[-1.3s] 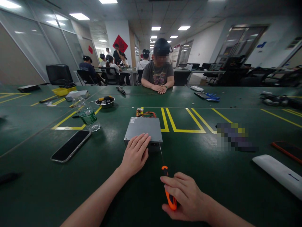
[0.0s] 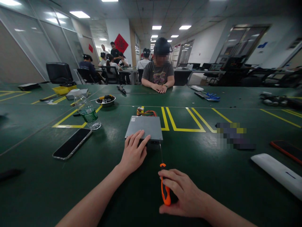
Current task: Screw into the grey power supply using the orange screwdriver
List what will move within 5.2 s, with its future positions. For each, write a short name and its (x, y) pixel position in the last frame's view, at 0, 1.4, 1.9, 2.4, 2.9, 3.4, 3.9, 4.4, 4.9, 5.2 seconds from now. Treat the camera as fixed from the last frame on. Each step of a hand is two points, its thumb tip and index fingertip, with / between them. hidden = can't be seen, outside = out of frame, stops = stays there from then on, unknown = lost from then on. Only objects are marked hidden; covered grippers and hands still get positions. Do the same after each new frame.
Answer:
right hand: (162, 210)/(161, 183) (166, 205)/(163, 184) (167, 210)/(159, 189) (165, 209)/(158, 186) (164, 208)/(159, 185) (166, 208)/(161, 184) (165, 207)/(161, 184) (167, 204)/(165, 184) (162, 202)/(161, 183) (162, 206)/(159, 183)

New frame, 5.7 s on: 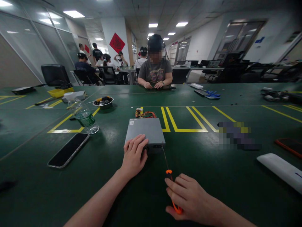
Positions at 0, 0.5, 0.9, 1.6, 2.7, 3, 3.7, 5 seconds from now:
orange and black screwdriver: (171, 182) (169, 182) (170, 181) (171, 182) (161, 182) (166, 179) (157, 183) (156, 183)
right hand: (167, 207)/(167, 194) (171, 224)/(164, 197) (174, 214)/(167, 196) (178, 214)/(172, 198) (166, 212)/(163, 201) (170, 205)/(166, 193) (161, 213)/(157, 206) (158, 212)/(152, 204)

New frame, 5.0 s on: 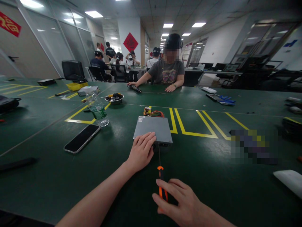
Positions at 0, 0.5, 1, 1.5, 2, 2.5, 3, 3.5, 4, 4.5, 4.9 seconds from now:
orange and black screwdriver: (161, 179) (161, 179) (160, 178) (160, 179) (160, 178) (162, 179) (166, 181) (166, 172) (172, 171) (169, 172) (172, 173)
left hand: (152, 147)/(157, 138) (148, 146)/(151, 135) (146, 147)/(155, 139) (147, 149)/(156, 140) (152, 146)/(155, 135) (155, 144)/(155, 136) (154, 143)/(154, 136) (150, 141)/(150, 134) stops
right hand: (161, 206)/(155, 197) (163, 209)/(157, 197) (160, 205)/(158, 198) (162, 207)/(156, 197) (163, 206)/(157, 196) (161, 207)/(158, 191) (173, 198)/(161, 192) (167, 187)/(163, 186) (173, 186)/(170, 186) (169, 190)/(166, 183) (167, 187)/(167, 184)

